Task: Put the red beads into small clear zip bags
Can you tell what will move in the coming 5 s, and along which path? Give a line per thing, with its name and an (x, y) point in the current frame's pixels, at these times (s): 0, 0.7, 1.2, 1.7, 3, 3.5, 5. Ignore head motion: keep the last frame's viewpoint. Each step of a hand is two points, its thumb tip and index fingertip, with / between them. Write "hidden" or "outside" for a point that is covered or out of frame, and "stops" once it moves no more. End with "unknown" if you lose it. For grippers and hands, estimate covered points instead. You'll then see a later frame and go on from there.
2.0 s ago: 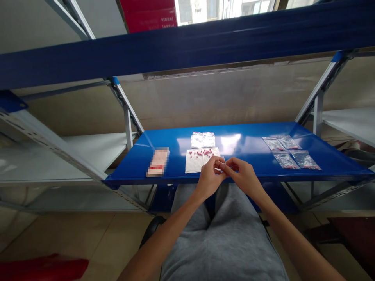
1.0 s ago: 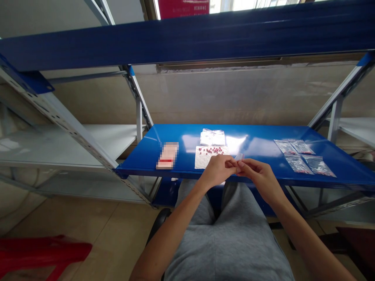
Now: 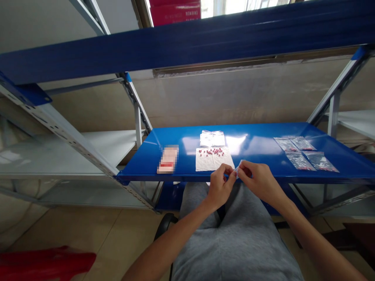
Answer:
small clear zip bag: (237, 169) (235, 168) (236, 167) (235, 168) (232, 164) (208, 150) (204, 151)
left hand: (235, 171)/(233, 175) (229, 168)/(227, 172) (229, 172)/(237, 169) (233, 174)/(235, 166) (226, 167)/(227, 160) (198, 151)/(198, 148) (199, 158)/(201, 157)
right hand: (239, 170)/(243, 178) (239, 173)/(243, 180) (236, 172)/(242, 182) (235, 172)/(243, 183) (237, 167)/(239, 167) (216, 149)/(217, 149) (208, 150)/(205, 148)

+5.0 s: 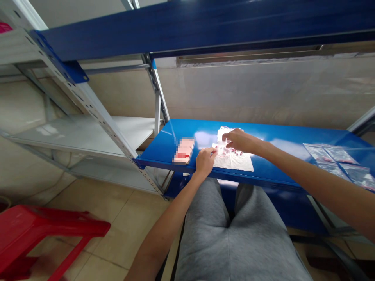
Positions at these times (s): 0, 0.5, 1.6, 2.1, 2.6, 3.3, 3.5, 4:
small clear zip bag: (221, 147) (223, 149) (223, 151) (224, 150) (233, 153) (243, 139) (252, 132) (257, 136)
left hand: (216, 153)/(218, 153) (216, 153)/(218, 153) (217, 153)/(218, 153) (217, 152)/(218, 150) (227, 162)/(227, 159) (238, 144)/(239, 137) (248, 135)/(250, 128) (249, 133)/(256, 130)
right hand: (226, 147)/(223, 144) (231, 151)/(229, 146) (230, 153)/(232, 155) (230, 151)/(231, 154) (237, 151)/(239, 155) (254, 147)/(255, 144) (262, 142)/(268, 133) (259, 140)/(255, 137)

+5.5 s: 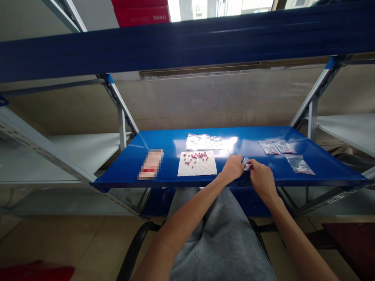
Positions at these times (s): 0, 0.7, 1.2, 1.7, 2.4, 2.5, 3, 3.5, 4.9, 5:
small clear zip bag: (247, 164) (231, 164) (226, 165) (215, 173) (215, 174) (216, 173) (216, 174) (215, 177) stops
left hand: (244, 164)/(244, 163) (227, 166)/(230, 162) (226, 173)/(230, 169) (221, 179)/(224, 173) (217, 176)/(222, 172) (218, 177)/(222, 172) (217, 177)/(222, 173) (213, 178)/(218, 174) (209, 176)/(217, 177) (212, 179)/(219, 180)
right hand: (254, 169)/(247, 165) (236, 170)/(231, 169) (226, 165)/(226, 170) (216, 173)/(219, 179) (215, 175)/(217, 180) (216, 176)/(218, 181) (216, 175)/(219, 181) (215, 178)/(216, 183) (217, 179)/(224, 189) (216, 179)/(224, 189)

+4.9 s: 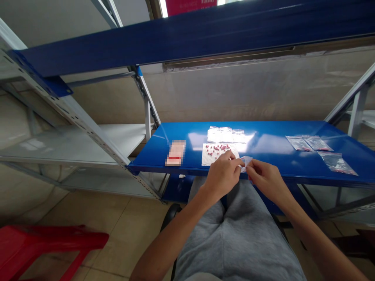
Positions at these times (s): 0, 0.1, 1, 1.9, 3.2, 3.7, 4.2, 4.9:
small clear zip bag: (246, 162) (246, 164) (239, 161) (241, 160) (215, 151) (210, 151) (211, 152) (212, 154)
left hand: (237, 164)/(244, 166) (240, 167)/(247, 169) (234, 162)/(238, 158) (231, 164)/(237, 159) (207, 157)/(207, 152) (206, 158)/(207, 154) (207, 159)/(208, 158) (208, 159)/(208, 158)
right hand: (246, 168)/(254, 178) (245, 167)/(253, 178) (244, 162)/(240, 162) (249, 158)/(247, 158) (225, 151)/(224, 152) (220, 148)/(218, 151) (220, 150)/(216, 150) (221, 149)/(219, 148)

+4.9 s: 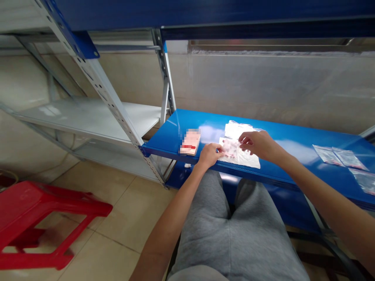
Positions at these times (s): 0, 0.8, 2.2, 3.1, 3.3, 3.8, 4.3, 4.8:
small clear zip bag: (231, 149) (232, 148) (233, 149) (250, 147) (257, 144) (267, 128) (266, 131) (261, 132)
small clear zip bag: (328, 155) (328, 155) (328, 155) (328, 155) (328, 155) (328, 155) (328, 155) (309, 149)
left hand: (224, 154)/(225, 153) (224, 155)/(224, 154) (226, 154)/(224, 152) (244, 151)/(244, 153) (247, 142)/(248, 143) (258, 127)/(260, 122) (261, 127)/(267, 125) (299, 149)/(303, 144)
right hand: (243, 146)/(240, 145) (239, 147)/(239, 142) (236, 154)/(238, 157) (246, 154)/(243, 156) (266, 145)/(266, 143) (268, 135)/(268, 133) (263, 134)/(259, 134) (310, 154)/(312, 150)

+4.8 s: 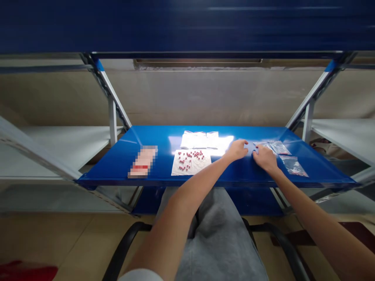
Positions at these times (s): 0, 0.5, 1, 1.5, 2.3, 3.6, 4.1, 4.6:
small clear zip bag: (253, 148) (245, 155) (223, 160) (217, 168) (219, 168) (218, 170) stops
left hand: (246, 149)/(248, 144) (240, 155)/(242, 153) (225, 164)/(226, 156) (216, 171)/(220, 165) (217, 172)/(223, 168) (216, 170)/(218, 172) stops
right hand: (255, 151)/(257, 147) (244, 160)/(241, 160) (221, 156)/(224, 161) (215, 170)/(216, 168) (217, 169)/(218, 169) (217, 170)/(218, 171) (215, 172)/(217, 171) (215, 172)/(216, 174)

